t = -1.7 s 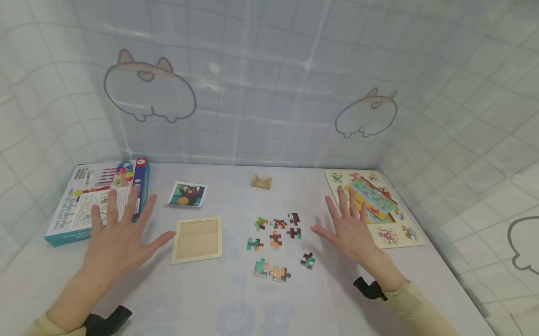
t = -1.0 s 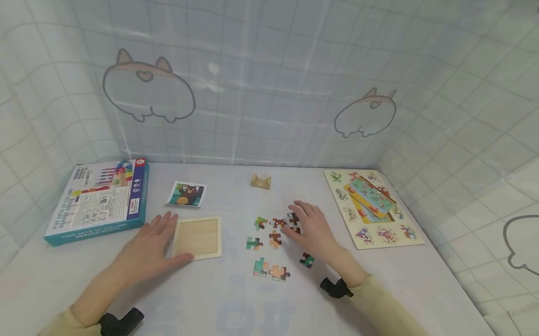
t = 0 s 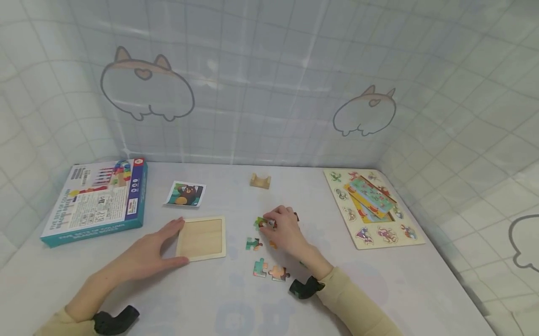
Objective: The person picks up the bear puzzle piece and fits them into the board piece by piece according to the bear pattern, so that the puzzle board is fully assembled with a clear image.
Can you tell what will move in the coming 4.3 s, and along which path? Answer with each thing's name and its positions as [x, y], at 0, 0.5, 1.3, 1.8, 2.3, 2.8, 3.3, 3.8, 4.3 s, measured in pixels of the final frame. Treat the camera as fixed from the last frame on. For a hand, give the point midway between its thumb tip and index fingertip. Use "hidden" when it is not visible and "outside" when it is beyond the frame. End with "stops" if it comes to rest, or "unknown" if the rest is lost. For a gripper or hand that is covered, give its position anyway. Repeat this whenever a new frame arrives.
lime green corner puzzle piece: [260, 222] [260, 224] [248, 225] [216, 229] [194, 225] stops
right hand: [254, 225] [254, 226] [240, 227] [209, 232] [187, 228] stops

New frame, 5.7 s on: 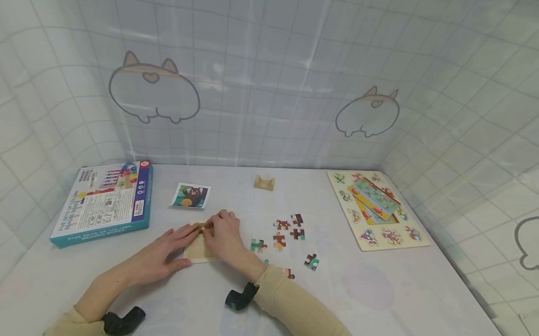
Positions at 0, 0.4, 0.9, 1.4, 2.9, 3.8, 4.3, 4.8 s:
right hand: [195, 231] [196, 231] [238, 231] [270, 228] [277, 227] stops

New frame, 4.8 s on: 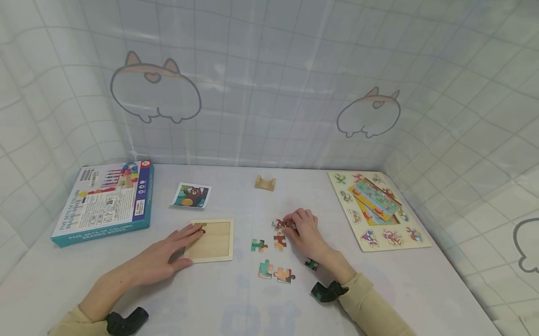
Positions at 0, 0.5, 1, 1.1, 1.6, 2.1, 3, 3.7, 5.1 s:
brown bear-face puzzle piece: [280, 224] [275, 226] [255, 231] [249, 235] [222, 232] [212, 228] stops
right hand: [276, 226] [269, 228] [249, 236] [242, 239] [216, 236] [206, 230] stops

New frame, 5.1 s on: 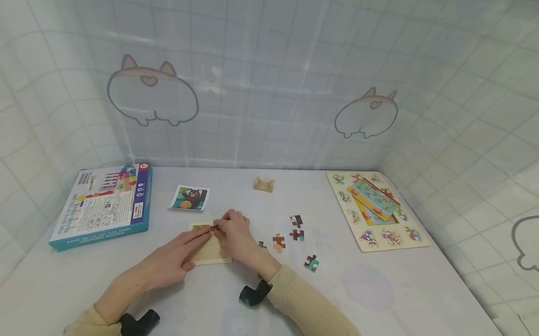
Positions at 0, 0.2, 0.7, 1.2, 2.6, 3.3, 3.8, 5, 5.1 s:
right hand: [205, 230] [205, 230] [205, 229] [231, 227] [293, 218] [292, 221] [293, 222] [287, 222] [283, 225]

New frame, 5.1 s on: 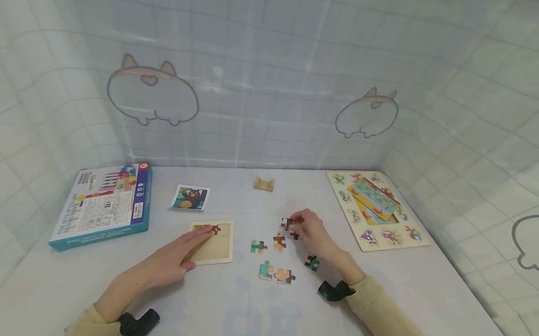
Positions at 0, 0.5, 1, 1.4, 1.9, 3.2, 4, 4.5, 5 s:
dark brown and white corner puzzle piece: [287, 223] [254, 232] [228, 233] [221, 229] [224, 229] stops
left hand: [197, 248] [196, 249] [196, 249] [196, 248] [195, 249] [212, 245] stops
right hand: [284, 225] [250, 234] [222, 233] [214, 229] stops

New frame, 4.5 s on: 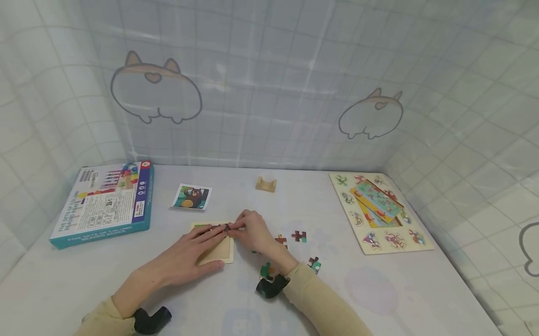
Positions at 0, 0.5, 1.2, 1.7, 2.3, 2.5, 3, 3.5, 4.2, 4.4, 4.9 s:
teal green edge puzzle piece: [258, 248] [258, 248] [258, 248] [258, 248] [259, 248] [259, 247] [258, 248] [250, 246] [212, 244] [206, 242] [201, 242]
left hand: [217, 249] [216, 248] [217, 250] [217, 249] [218, 249] [218, 249] [213, 247] [190, 250] stops
right hand: [218, 232] [218, 231] [234, 229] [255, 243] [252, 252] [252, 252] [252, 252] [245, 249] [206, 246] [201, 244] [194, 244]

